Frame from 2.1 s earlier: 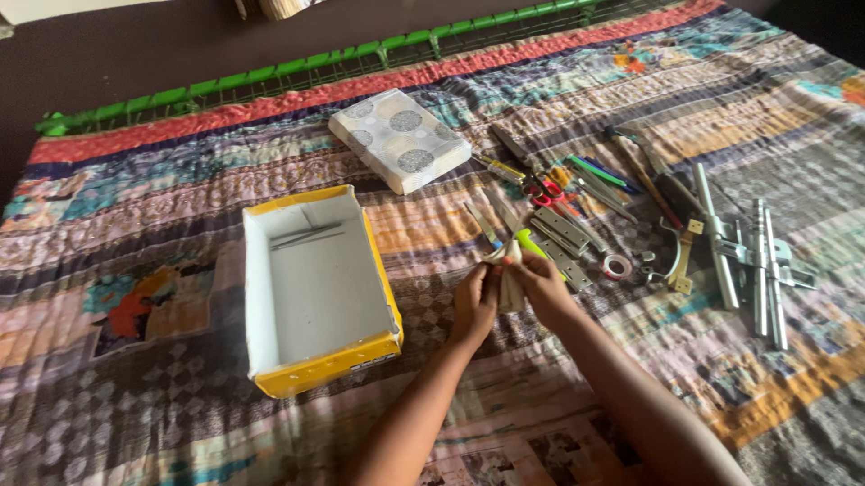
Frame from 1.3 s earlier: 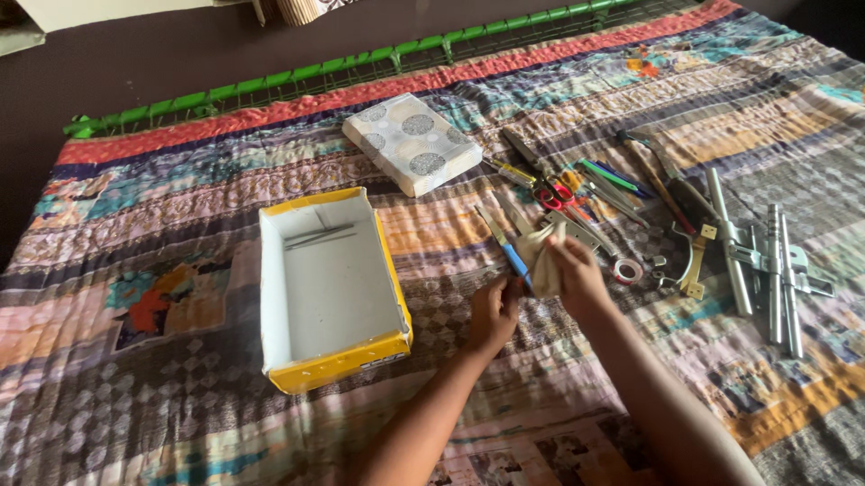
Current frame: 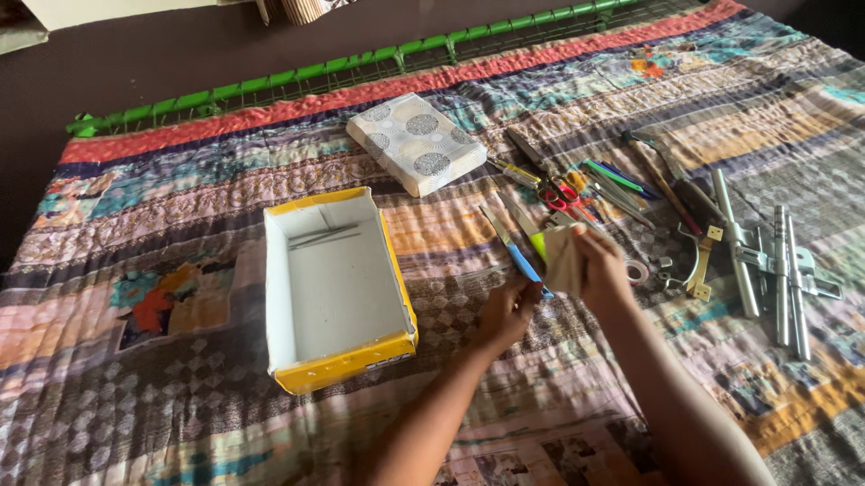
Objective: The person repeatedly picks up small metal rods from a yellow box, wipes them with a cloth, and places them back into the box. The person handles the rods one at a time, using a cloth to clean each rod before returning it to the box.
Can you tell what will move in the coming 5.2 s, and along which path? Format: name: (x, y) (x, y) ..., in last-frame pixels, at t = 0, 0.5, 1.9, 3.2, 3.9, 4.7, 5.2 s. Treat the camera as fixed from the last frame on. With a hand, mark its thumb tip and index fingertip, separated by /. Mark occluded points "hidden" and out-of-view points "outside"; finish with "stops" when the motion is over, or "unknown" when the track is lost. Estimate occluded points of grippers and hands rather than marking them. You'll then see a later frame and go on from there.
beige cloth: (562, 259) (533, 276) (528, 294) (539, 298) (573, 258) (589, 250) (580, 251)
thin metal rod: (542, 279) hidden (513, 260) (525, 255) (560, 265) (561, 270) (551, 253)
left hand: (537, 289)/(540, 295) (521, 277)/(522, 275) (511, 247)/(515, 255) (520, 258)/(524, 244) (551, 281)/(549, 277) (545, 291)/(542, 310) (531, 263)/(531, 281)
right hand: (579, 231)/(568, 229) (536, 251)/(525, 259) (520, 284)/(517, 274) (529, 270)/(519, 260) (602, 226)/(589, 224) (620, 214)/(602, 212) (618, 220)/(604, 217)

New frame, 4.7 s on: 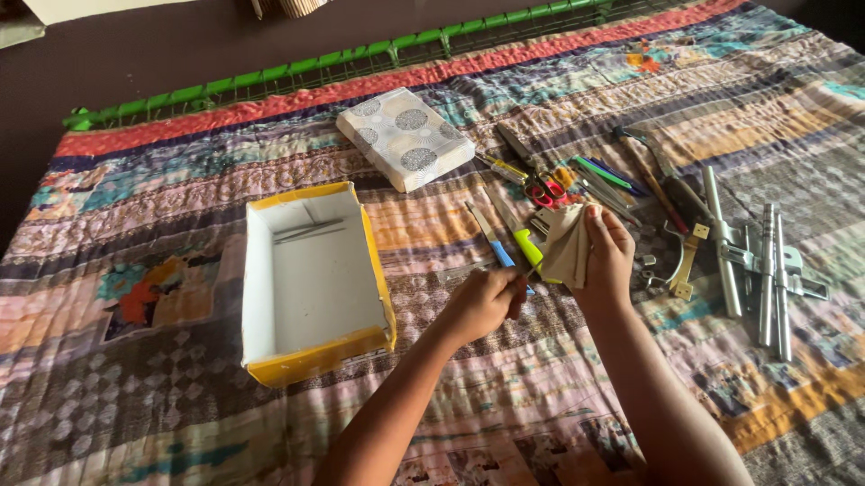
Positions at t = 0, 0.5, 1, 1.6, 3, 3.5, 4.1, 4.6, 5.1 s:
beige cloth: (565, 246) (556, 246) (516, 267) hidden (512, 305) stops
thin metal rod: (537, 266) (526, 248) (513, 240) (495, 228) (508, 258) (556, 241) (530, 237) (527, 239) (518, 252)
left hand: (520, 287)/(517, 306) (505, 259)/(506, 276) (504, 255)/(508, 266) (459, 241)/(461, 239) (496, 258)/(490, 260) (470, 273)/(480, 269) (481, 272)/(485, 261) (492, 270)/(489, 262) (507, 271)/(506, 264)
right hand: (594, 210)/(578, 207) (592, 216)/(579, 212) (529, 246)/(514, 249) (485, 296)/(469, 275) (506, 265)/(505, 260) (550, 250)/(546, 263) (524, 257)/(527, 249) (515, 261)/(524, 269) (517, 267)/(526, 273)

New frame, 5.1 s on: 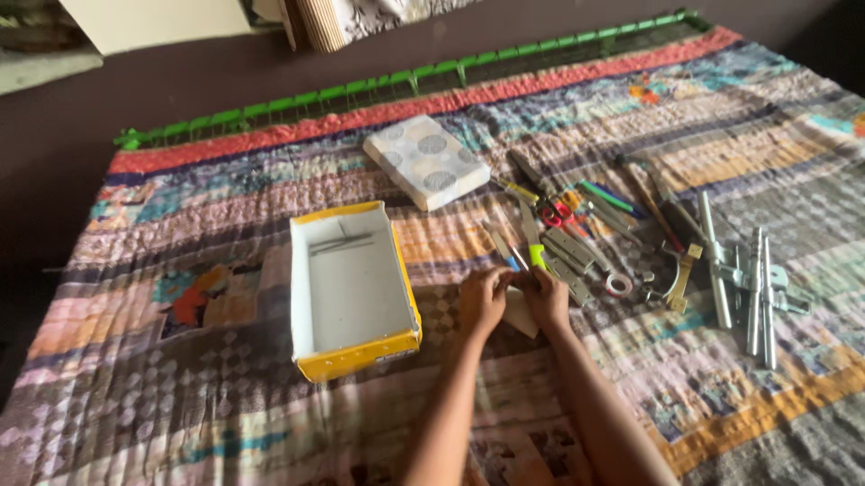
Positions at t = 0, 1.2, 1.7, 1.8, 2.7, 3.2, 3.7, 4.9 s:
thin metal rod: (520, 261) (562, 252) (560, 251) (560, 250) (560, 249) (561, 248) (535, 265) (490, 266)
left hand: (510, 277)/(509, 270) (513, 275)/(514, 273) (514, 274)/(519, 272) (514, 276)/(519, 273) (521, 276)/(521, 274) (520, 276)/(522, 271) (519, 276)/(520, 270) (484, 253)/(480, 250)
right hand: (520, 274)/(528, 280) (596, 240)/(584, 243) (577, 237)/(567, 242) (578, 237)/(568, 242) (574, 239)/(564, 244) (573, 241)/(563, 245) (544, 264)/(539, 250) (512, 271)/(502, 261)

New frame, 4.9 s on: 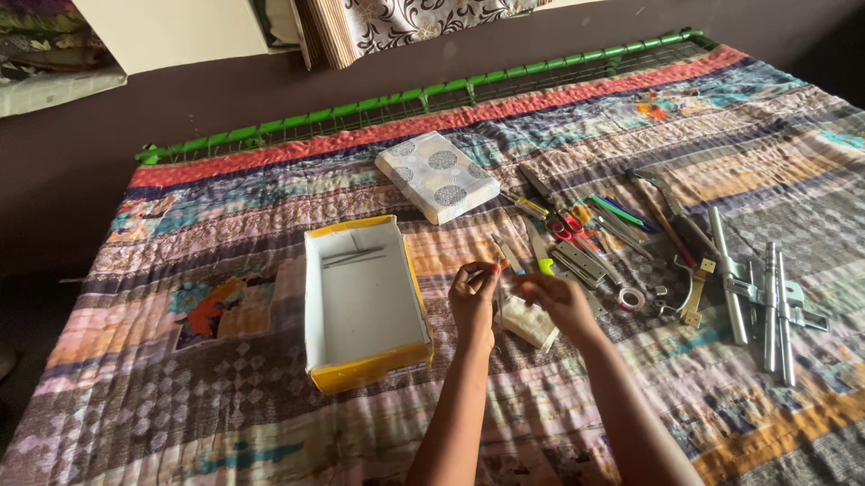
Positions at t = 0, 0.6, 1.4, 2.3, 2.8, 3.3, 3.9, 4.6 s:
thin metal rod: (503, 281) (487, 285) (451, 295) (296, 276) (331, 277) (330, 260) (325, 266) (331, 263)
left hand: (497, 268)/(493, 265) (473, 261)/(469, 261) (443, 291)/(441, 279) (275, 266)/(279, 257) (280, 264)/(285, 257) (283, 267)/(292, 262) (299, 274)/(296, 263) (300, 276)/(295, 263)
right hand: (525, 286)/(515, 276) (498, 310)/(492, 309) (493, 316)/(493, 292) (329, 290)/(287, 288) (340, 277)/(345, 276) (356, 263)/(357, 266) (344, 269)/(334, 270) (352, 264)/(351, 265)

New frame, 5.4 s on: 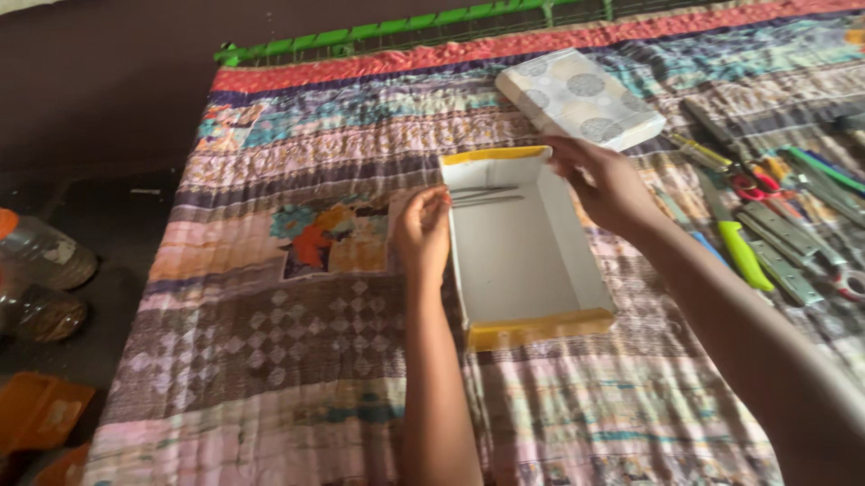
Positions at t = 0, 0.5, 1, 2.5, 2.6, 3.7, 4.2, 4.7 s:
beige cloth: (693, 292) (673, 290) (707, 288) (741, 299) stops
flat shiny metal strip: hidden hidden hidden (731, 215) (680, 234) (713, 255) (718, 257) (709, 261)
left hand: (447, 198)/(444, 190) (518, 198)/(525, 189) (769, 320)/(785, 309) (676, 253)/(672, 244) (685, 252)/(675, 248) (674, 255)/(673, 251) (685, 260)/(685, 256) (677, 268)/(684, 257)
right hand: (561, 171)/(551, 145) (678, 298)/(679, 276) (745, 275)/(750, 273) (758, 262)/(743, 251) (701, 281)/(699, 276) (754, 260)/(758, 247) (740, 262)/(747, 248) (729, 265)/(733, 255)

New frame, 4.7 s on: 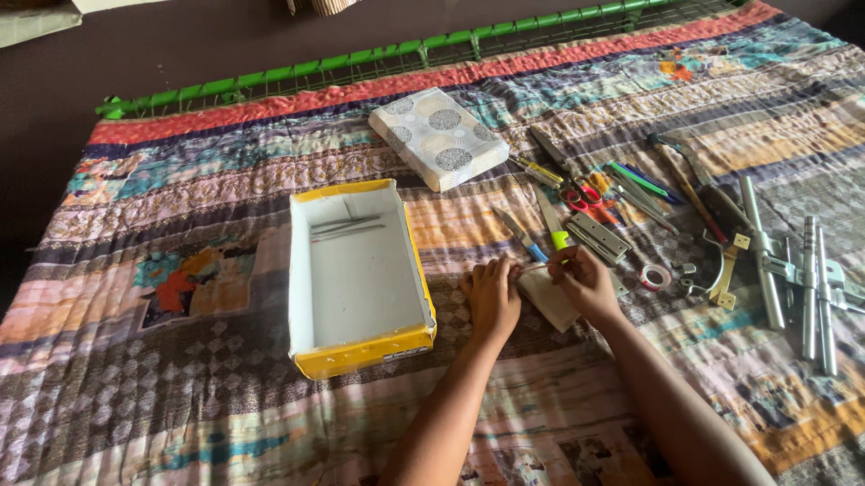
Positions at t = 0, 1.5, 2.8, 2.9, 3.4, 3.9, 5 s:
beige cloth: (549, 297) (549, 297) (564, 306) (563, 307) (551, 310) hidden (520, 268)
flat shiny metal strip: (532, 267) (502, 248) (511, 258) (511, 258) (511, 258) (501, 256) (490, 253)
left hand: (511, 276)/(514, 266) (498, 293)/(503, 257) (561, 290)/(558, 279) (565, 291)/(558, 281) (540, 281)/(541, 278) (491, 260)/(467, 245) (512, 263)/(516, 258)
right hand: (551, 268)/(555, 259) (554, 282)/(570, 280) (569, 248)/(544, 241) (560, 254)/(536, 246) (554, 263)/(533, 241) (529, 289)/(526, 275) (536, 283)/(530, 258)

